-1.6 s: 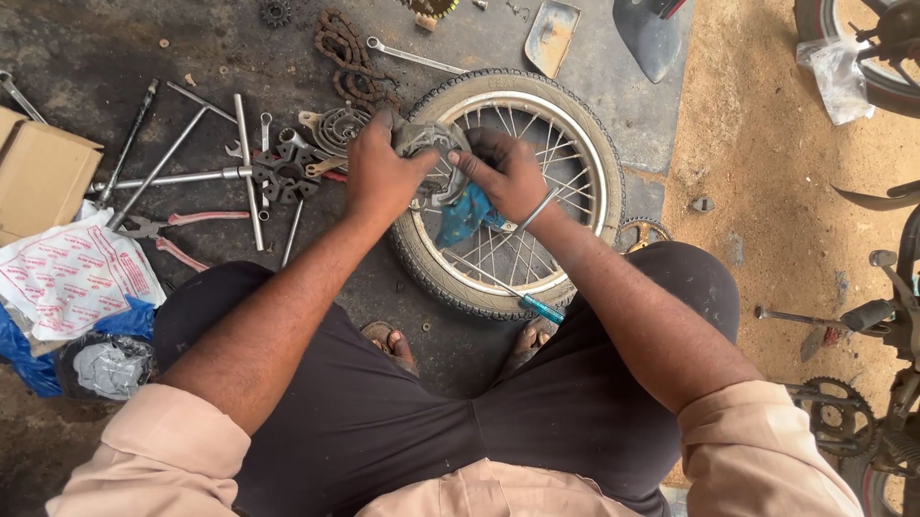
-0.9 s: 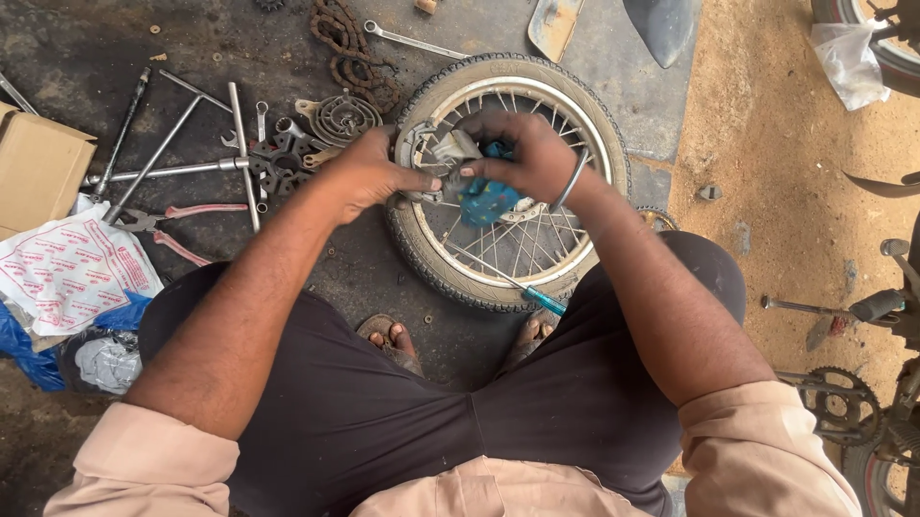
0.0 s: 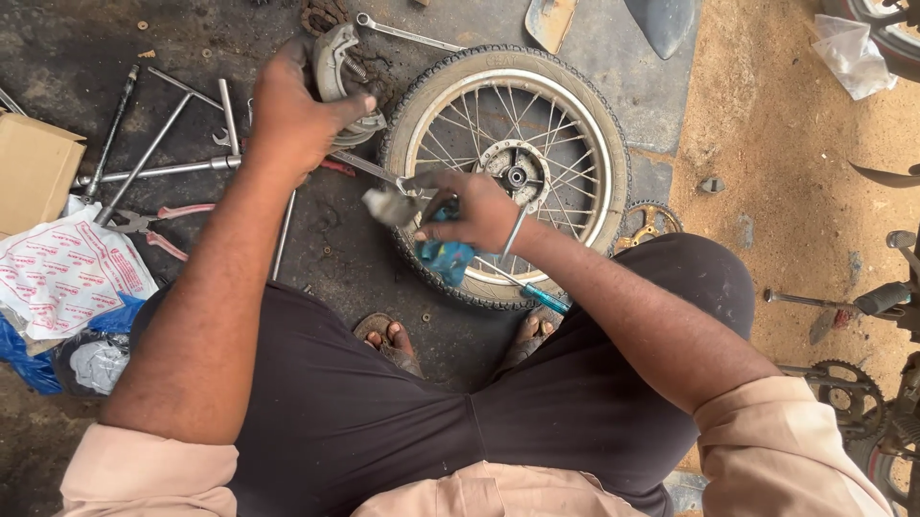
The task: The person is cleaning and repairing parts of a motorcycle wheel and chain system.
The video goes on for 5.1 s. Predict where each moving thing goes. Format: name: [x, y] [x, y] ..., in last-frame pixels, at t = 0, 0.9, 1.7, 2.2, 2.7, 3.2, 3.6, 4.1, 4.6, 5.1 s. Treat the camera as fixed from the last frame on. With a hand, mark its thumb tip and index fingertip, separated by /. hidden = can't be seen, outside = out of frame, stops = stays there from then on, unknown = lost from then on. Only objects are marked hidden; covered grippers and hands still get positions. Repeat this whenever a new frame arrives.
blue patterned cloth: [447, 253] [453, 206] [462, 210] [463, 226] [464, 217] [442, 236] [429, 276] [406, 179] [394, 132] [426, 103]
grey brake shoe assembly: [345, 83] [414, 139] [422, 147] [434, 146] [435, 144] [425, 155] [313, 185] [304, 224] hidden hidden
left hand: [366, 101]/[342, 60] [414, 139]/[420, 101] [418, 136]/[430, 114] [427, 149]/[431, 103] [426, 151]/[422, 99] [420, 161]/[427, 115] [289, 184]/[303, 172] [375, 183]/[355, 132] [390, 95]/[366, 69] [395, 87]/[381, 67]
right hand: [420, 237]/[412, 185] [444, 173]/[440, 159] [454, 180]/[443, 169] [442, 170]/[451, 175] [472, 137]/[464, 148] [450, 157]/[441, 167] [384, 244]/[399, 241] [426, 131]/[406, 145] [410, 120]/[393, 118] [451, 72]/[426, 89]

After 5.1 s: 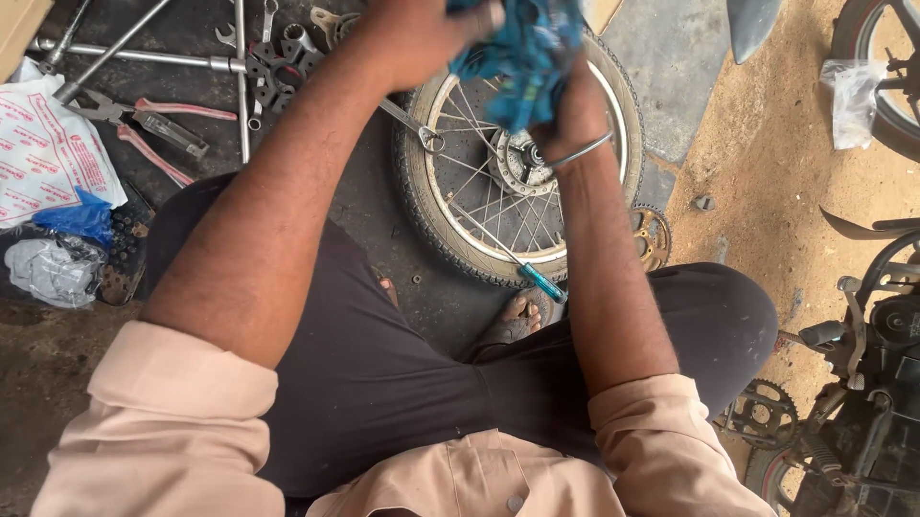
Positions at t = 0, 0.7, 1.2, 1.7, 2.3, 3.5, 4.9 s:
blue patterned cloth: [520, 57] [452, 63] [514, 54] [471, 35] [495, 38] [582, 110] [529, 125]
left hand: [497, 27]/outside [466, 14]/[464, 11] [503, 49]/[495, 4] [506, 6]/[502, 24] [511, 32]/outside [508, 76]/[492, 15] [512, 125]/[501, 65]
right hand: [560, 30]/[521, 38] [517, 36]/[510, 14] [521, 53]/[517, 40] [505, 49]/outside [593, 61]/[494, 35] [583, 105]/[624, 76] [534, 137]/[544, 131]

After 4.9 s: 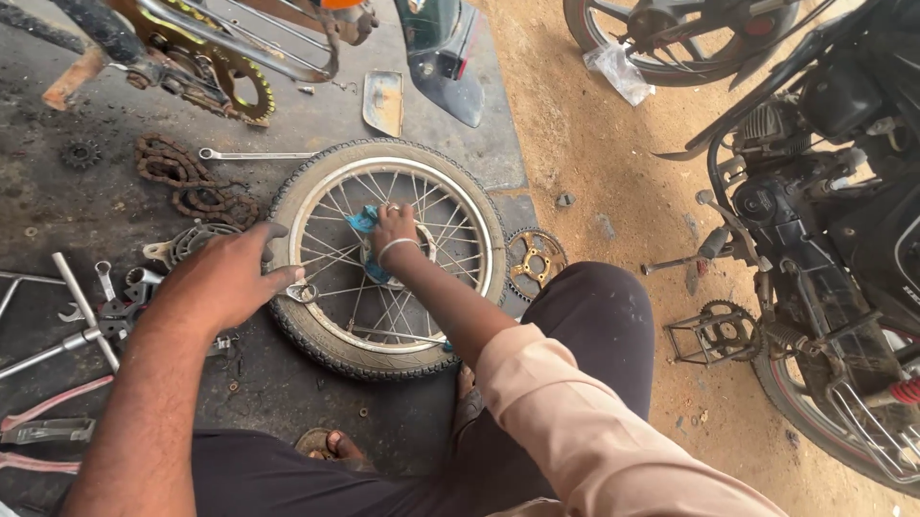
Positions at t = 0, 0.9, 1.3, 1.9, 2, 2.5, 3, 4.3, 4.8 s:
spoked motorcycle wheel: [387, 258] [387, 258] [387, 258] [387, 258] [387, 258] [387, 258] [386, 250] [388, 258] [371, 281]
blue patterned cloth: [368, 237] [412, 262] [462, 286] [441, 319] [379, 335] [440, 269] [484, 221] [508, 182] [527, 210]
teal-handled screwdriver: [431, 340] [431, 340] [431, 340] [385, 353] [311, 361] [154, 372] stops
left hand: [303, 275]/[271, 237] [289, 273]/[263, 226] [277, 269]/[247, 222] [267, 274]/[232, 232] [268, 269]/[231, 226] [268, 277]/[231, 231] [297, 269]/[297, 264] [306, 356]/[257, 365] [173, 377]/[174, 365]
right hand: [378, 243]/[384, 232] [419, 274]/[426, 269] [436, 299]/[425, 285] [410, 338]/[401, 331] [339, 350]/[335, 337] [398, 297]/[384, 264] [475, 234]/[470, 219] [481, 193]/[499, 154] [491, 220]/[517, 176]

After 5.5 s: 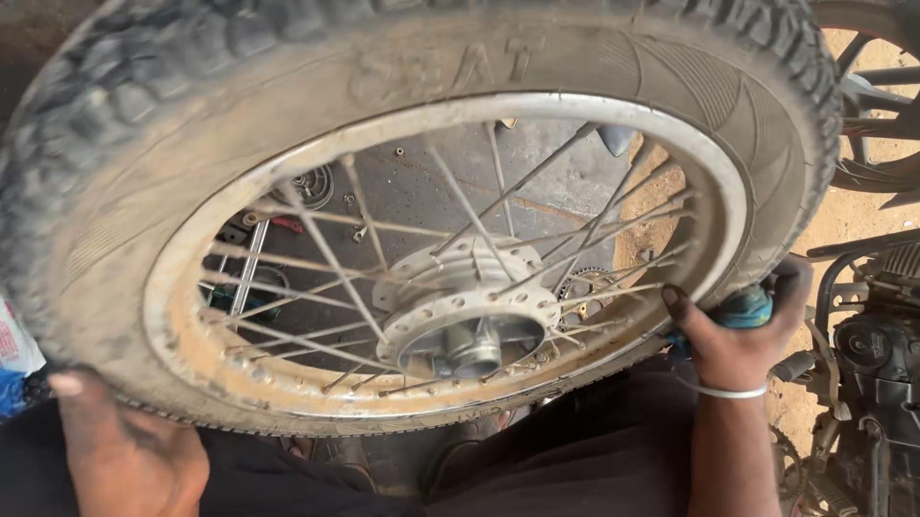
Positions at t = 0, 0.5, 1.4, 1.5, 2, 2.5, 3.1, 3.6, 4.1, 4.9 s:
spoked motorcycle wheel: [443, 251] [409, 201] [467, 291] [468, 273] [455, 230] [476, 247] [382, 259] [474, 294] [447, 239] [457, 188]
blue patterned cloth: [736, 312] [680, 262] [646, 282] [643, 284] [627, 293] [636, 306] [415, 430] [556, 249] [531, 221] [425, 223]
left hand: [67, 380]/[99, 341] [57, 334]/[77, 281] [103, 394]/[28, 292] [152, 359]/[6, 244] [341, 287]/[248, 155] [327, 271]/[276, 152] [388, 245]/[246, 97] [435, 363]/[337, 229] [419, 199]/[335, 41] [387, 139]/[325, 34]
right hand: [669, 294]/[751, 268] [623, 252]/[707, 214] [635, 251]/[706, 207] [633, 256]/[692, 213] [627, 279]/[677, 210] [629, 312]/[655, 244] [376, 466]/[408, 380] [558, 235]/[582, 188] [568, 209]/[557, 202] [413, 253]/[433, 219]

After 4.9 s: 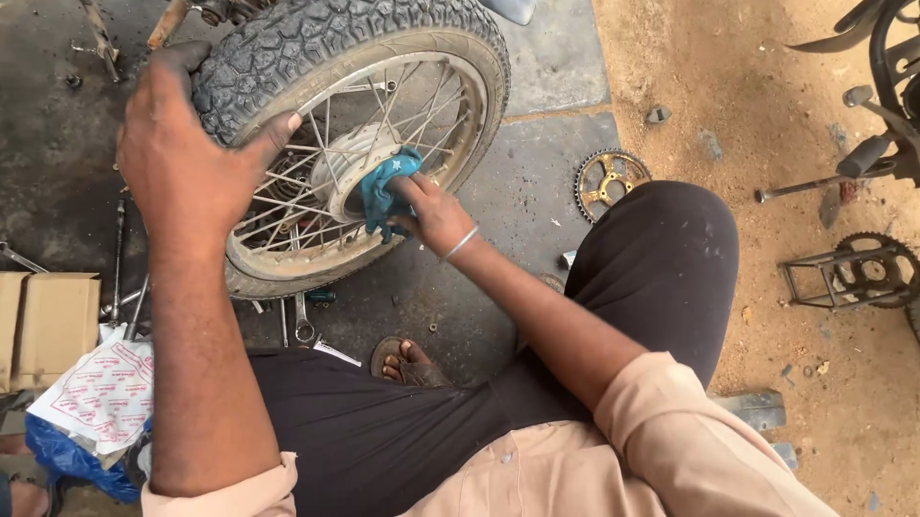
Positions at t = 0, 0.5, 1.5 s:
blue patterned cloth: [387, 192] [381, 201] [390, 211]
left hand: [286, 136]/[188, 77] [293, 130]/[172, 58] [290, 122]/[175, 46]
right hand: [389, 222]/[391, 185] [392, 192]/[400, 179] [399, 210]/[406, 202]

